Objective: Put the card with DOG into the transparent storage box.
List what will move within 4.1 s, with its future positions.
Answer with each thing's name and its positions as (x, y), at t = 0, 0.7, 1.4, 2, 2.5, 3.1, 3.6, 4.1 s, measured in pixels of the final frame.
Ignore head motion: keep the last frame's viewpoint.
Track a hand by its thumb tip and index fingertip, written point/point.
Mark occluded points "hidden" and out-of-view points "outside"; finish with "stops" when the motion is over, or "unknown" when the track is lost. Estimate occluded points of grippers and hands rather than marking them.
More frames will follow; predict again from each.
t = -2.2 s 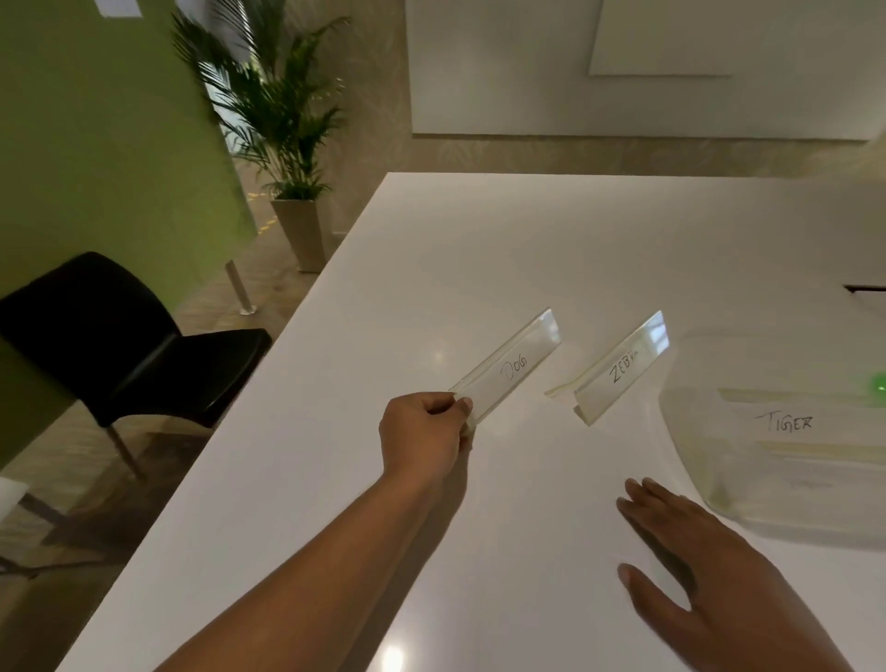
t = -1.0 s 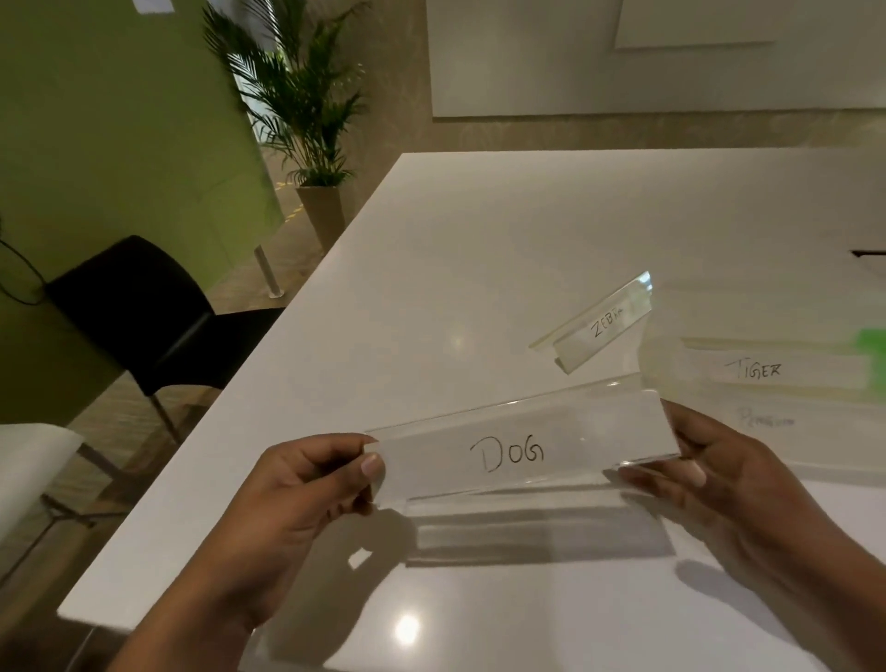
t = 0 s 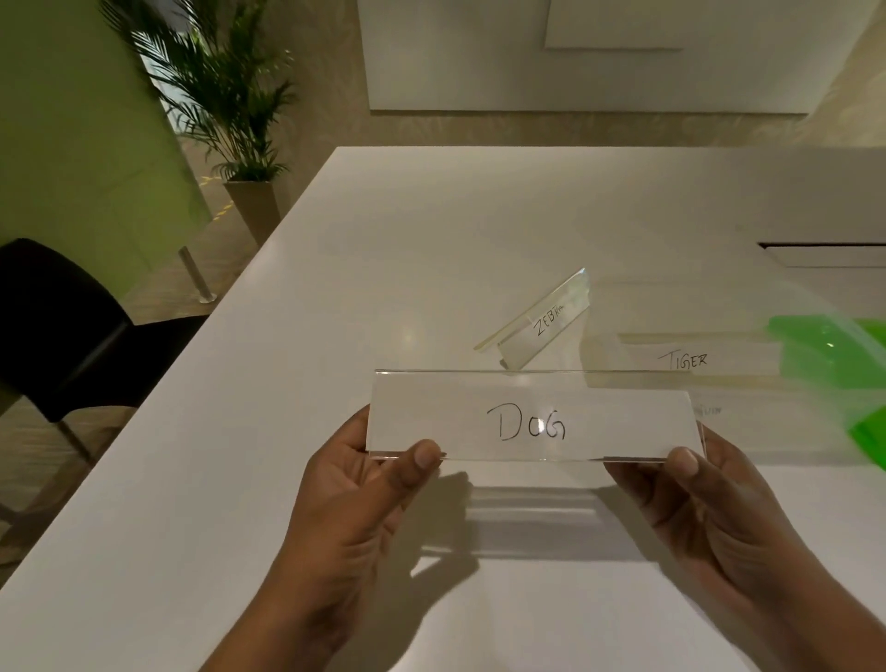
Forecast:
DOG card in clear holder: (534, 417) (527, 412) (535, 408) (617, 434) (724, 281) (696, 364) (699, 376) (703, 389)
left hand: (441, 450)/(436, 402) (438, 443)/(430, 386) (444, 436)/(430, 373) (563, 529)/(499, 374) (467, 421)/(425, 384) stops
right hand: (674, 450)/(619, 403) (652, 468)/(613, 414) (678, 426)/(660, 363) (650, 532)/(618, 398) (759, 341)/(736, 263) (736, 395)/(705, 351) (734, 398)/(704, 363) (730, 390)/(709, 364)

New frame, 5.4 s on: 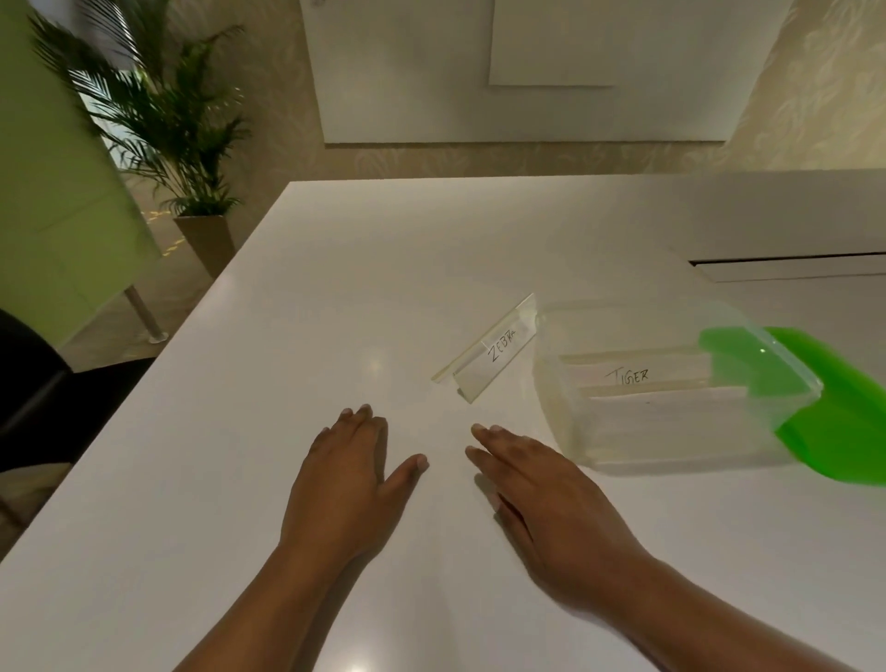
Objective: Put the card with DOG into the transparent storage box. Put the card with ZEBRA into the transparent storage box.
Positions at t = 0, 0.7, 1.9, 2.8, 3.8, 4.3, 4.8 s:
ZEBRA card in clear holder: (497, 348) (497, 348) (497, 339) (391, 445) (490, 460) (486, 471) (484, 471)
left hand: (421, 453)/(381, 413) (425, 438)/(391, 416) (427, 364)/(446, 367) (259, 444)/(290, 424) (357, 467)/(399, 433) (391, 502)/(384, 444) (390, 510)/(379, 440)
right hand: (490, 489)/(468, 442) (496, 484)/(464, 442) (491, 490)/(467, 441) (509, 489)/(505, 406) (585, 525)/(561, 444) (590, 538)/(563, 452) (595, 541)/(556, 452)

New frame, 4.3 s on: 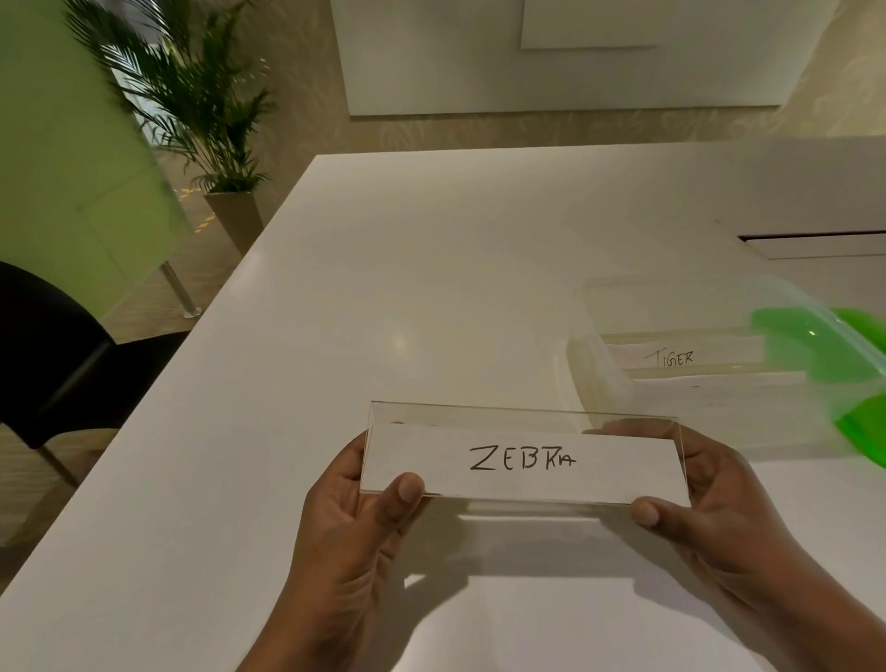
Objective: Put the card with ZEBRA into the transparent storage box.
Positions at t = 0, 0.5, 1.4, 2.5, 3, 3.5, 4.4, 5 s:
ZEBRA card in clear holder: (523, 454) (521, 454) (629, 407) (670, 340) (667, 350) stops
left hand: (428, 482)/(417, 423) (427, 491)/(412, 418) (558, 497)/(508, 355) (482, 436)/(444, 389) (483, 437)/(443, 389) (482, 435)/(444, 390) (506, 442)/(465, 402) (511, 443)/(465, 398)
right hand: (635, 528)/(604, 438) (642, 532)/(598, 438) (659, 474)/(629, 360) (687, 366)/(664, 321) (673, 350)/(661, 314) (597, 337)/(598, 302) (560, 527)/(544, 438) (568, 528)/(547, 440)

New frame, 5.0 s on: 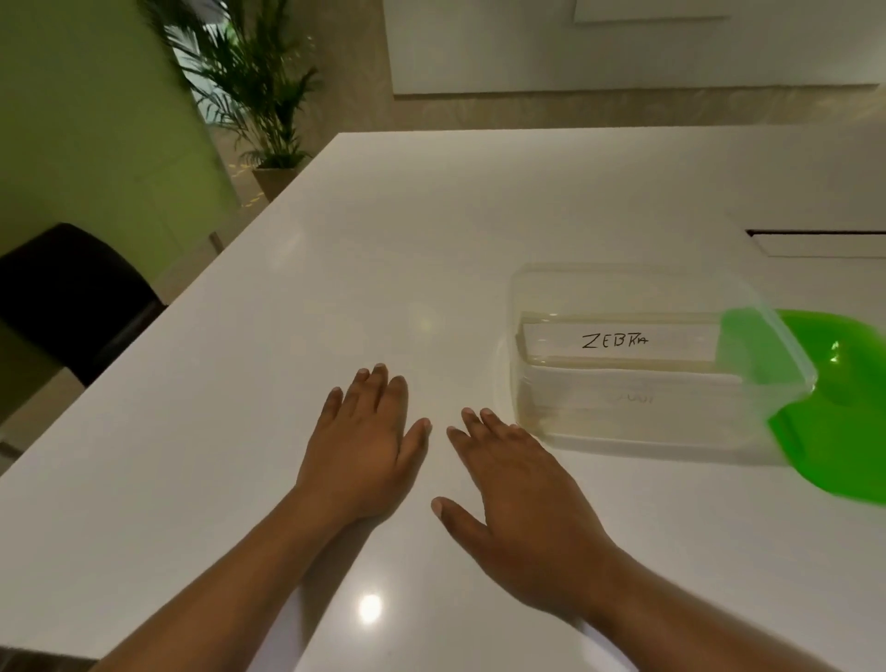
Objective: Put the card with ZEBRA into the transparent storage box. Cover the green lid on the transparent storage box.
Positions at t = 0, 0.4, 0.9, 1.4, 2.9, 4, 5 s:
green plastic lid: (833, 395) (833, 395) (833, 395) (883, 401) (713, 220) (656, 315) (646, 326)
left hand: (421, 416)/(397, 371) (431, 437)/(412, 391) (475, 416)/(464, 379) (475, 422)/(466, 390) (523, 162)/(530, 184) (528, 267)/(517, 300) (524, 284)/(510, 306)
right hand: (439, 495)/(449, 415) (448, 468)/(448, 432) outside (812, 477)/(814, 468) outside (740, 266)/(740, 247) (723, 289)/(732, 263)

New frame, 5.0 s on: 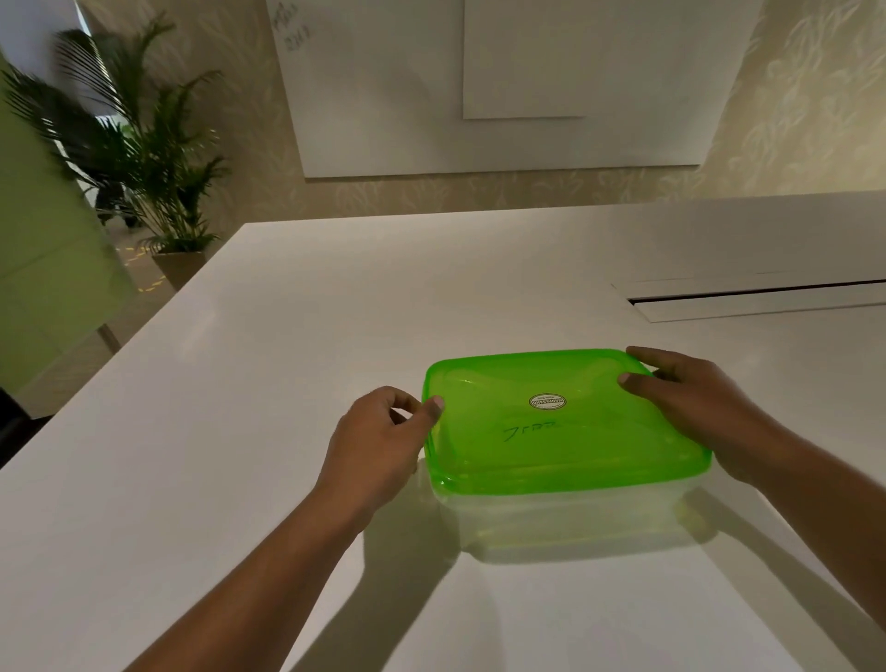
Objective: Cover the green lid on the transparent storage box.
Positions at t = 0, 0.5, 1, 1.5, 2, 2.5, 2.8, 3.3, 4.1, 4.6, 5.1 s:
green plastic lid: (558, 417) (557, 423) (557, 425) (561, 439) (550, 433) (530, 437) (530, 433) (529, 439) (526, 437) (525, 434) (528, 423)
transparent storage box: (568, 496) (571, 504) (574, 509) (577, 524) (565, 522) (544, 524) (540, 514) stops
left hand: (436, 392)/(425, 414) (448, 417)/(431, 430) (444, 418)/(430, 427) (434, 421)/(430, 435) (426, 421)/(420, 436) (410, 424)/(405, 442) (411, 377)/(413, 409) (393, 423)/(378, 487) (400, 395)/(385, 447) (406, 359)/(416, 394) (407, 353)/(414, 401)
right hand: (617, 374)/(620, 347) (620, 380)/(618, 399) (628, 381)/(628, 403) (671, 443)/(689, 486) (664, 425)/(676, 453) (637, 416)/(653, 461) (604, 358)/(610, 402) (617, 409)/(641, 440) (607, 385)/(630, 413) (594, 353)/(614, 383) (589, 341)/(628, 370)

